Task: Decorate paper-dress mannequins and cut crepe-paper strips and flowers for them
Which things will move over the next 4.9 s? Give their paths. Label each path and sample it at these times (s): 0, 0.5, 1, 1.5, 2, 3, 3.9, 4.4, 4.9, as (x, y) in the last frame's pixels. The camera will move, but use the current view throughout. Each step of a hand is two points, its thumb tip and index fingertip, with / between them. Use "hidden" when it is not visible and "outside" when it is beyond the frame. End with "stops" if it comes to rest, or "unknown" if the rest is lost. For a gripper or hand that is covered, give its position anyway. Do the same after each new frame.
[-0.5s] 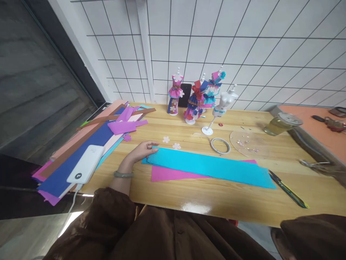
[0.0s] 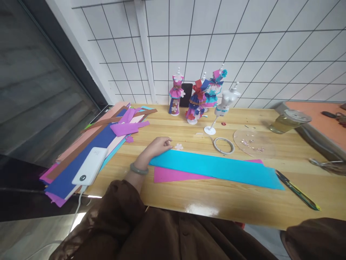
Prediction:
thin turquoise crepe-paper strip: (215, 168) (215, 168) (215, 168) (215, 168) (200, 162) (197, 153) (209, 155) (209, 156) (213, 159)
small pale pink paper flower: (179, 147) (178, 146) (166, 140) stops
left hand: (173, 146)/(173, 142) (178, 146)/(177, 147) (152, 138)/(154, 133) (147, 134)/(150, 130) (162, 136)/(163, 135) (163, 136)/(161, 130) (162, 139)/(161, 134) (158, 138)/(158, 134) (182, 173)/(182, 168)

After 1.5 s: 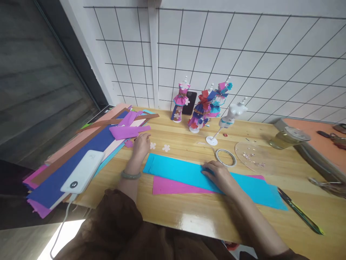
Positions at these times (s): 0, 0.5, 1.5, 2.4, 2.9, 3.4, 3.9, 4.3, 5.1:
thin turquoise crepe-paper strip: (205, 178) (208, 179) (204, 167) (215, 169) (215, 170) (216, 172) (215, 169) (212, 169) (212, 167)
folded turquoise crepe-paper sheet: (205, 184) (205, 184) (205, 184) (205, 184) (205, 184) (217, 187) (215, 185) (222, 184) (214, 187)
magenta crepe-paper sheet: (175, 187) (175, 187) (175, 187) (175, 187) (175, 187) (175, 187) (175, 187) (175, 187) (186, 183)
left hand: (148, 140)/(151, 135) (164, 144)/(164, 142) (166, 144)/(164, 136) (165, 147)/(163, 141) (160, 145)/(160, 140) (184, 185)/(184, 179) (178, 180)/(180, 179) (182, 177)/(186, 175) (171, 184)/(178, 180)
right hand: (204, 171)/(201, 168) (205, 169)/(205, 172) (234, 172)/(232, 170) (265, 181)/(260, 179) (266, 178)/(261, 175) (270, 179)/(266, 176) (272, 177)/(263, 174) (269, 176)/(260, 171) (271, 174)/(264, 167)

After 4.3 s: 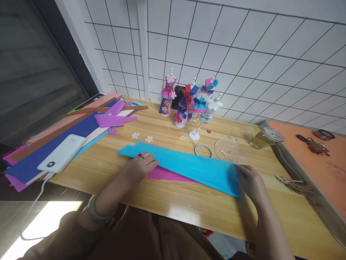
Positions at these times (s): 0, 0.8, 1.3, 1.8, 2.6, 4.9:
folded turquoise crepe-paper sheet: (181, 172) (179, 175) (180, 169) (169, 165) (143, 144) (116, 149)
magenta crepe-paper sheet: (168, 176) (167, 173) (166, 171) (163, 172) (137, 151) (100, 174)
left hand: (153, 165)/(159, 164) (146, 172)/(154, 169) (147, 162)/(152, 160) (131, 163)/(141, 162) (102, 154)/(110, 151) (95, 139)/(97, 140)
right hand: (238, 171)/(233, 167) (238, 169)/(235, 163) (225, 176)/(228, 163) (202, 183)/(196, 175) (182, 147)/(176, 147) (186, 166)/(182, 166)

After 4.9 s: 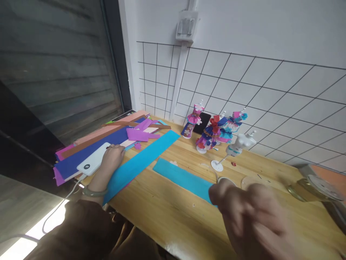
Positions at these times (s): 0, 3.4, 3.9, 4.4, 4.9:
thin turquoise crepe-paper strip: (200, 187) (200, 187) (200, 187) (200, 187) (210, 196)
white power bank: (95, 160) hidden (93, 148) stops

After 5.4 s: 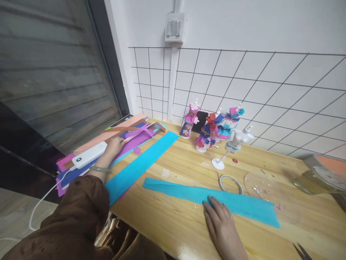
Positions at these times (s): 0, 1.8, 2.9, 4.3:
thin turquoise crepe-paper strip: (210, 197) (196, 175) stops
pale pink crepe-paper sheet: (129, 139) (209, 221) (178, 216) (186, 208)
left hand: (127, 140)/(126, 143) (190, 226)/(188, 230) (165, 190)/(168, 177) (151, 181)/(153, 170)
right hand: (206, 216)/(204, 204) (242, 217)/(231, 200) (244, 234)/(237, 220) (256, 229)/(248, 222)

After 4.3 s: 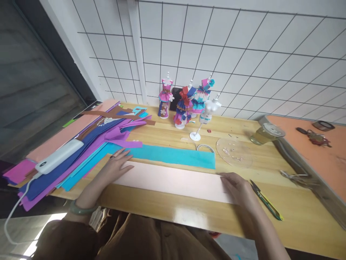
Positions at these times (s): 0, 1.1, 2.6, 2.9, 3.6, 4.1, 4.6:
pale pink crepe-paper sheet: (170, 181) (169, 182) (173, 163) (174, 166) stops
left hand: (133, 166)/(133, 156) (159, 191)/(155, 193) (159, 172)/(159, 174) (157, 174)/(157, 176) (158, 175)/(158, 176) (137, 172)/(138, 171) (138, 168)/(139, 169)
right hand: (224, 180)/(219, 176) (209, 182)/(205, 178) (193, 177)/(191, 170) (204, 188)/(199, 186) (229, 193)/(224, 189) stops

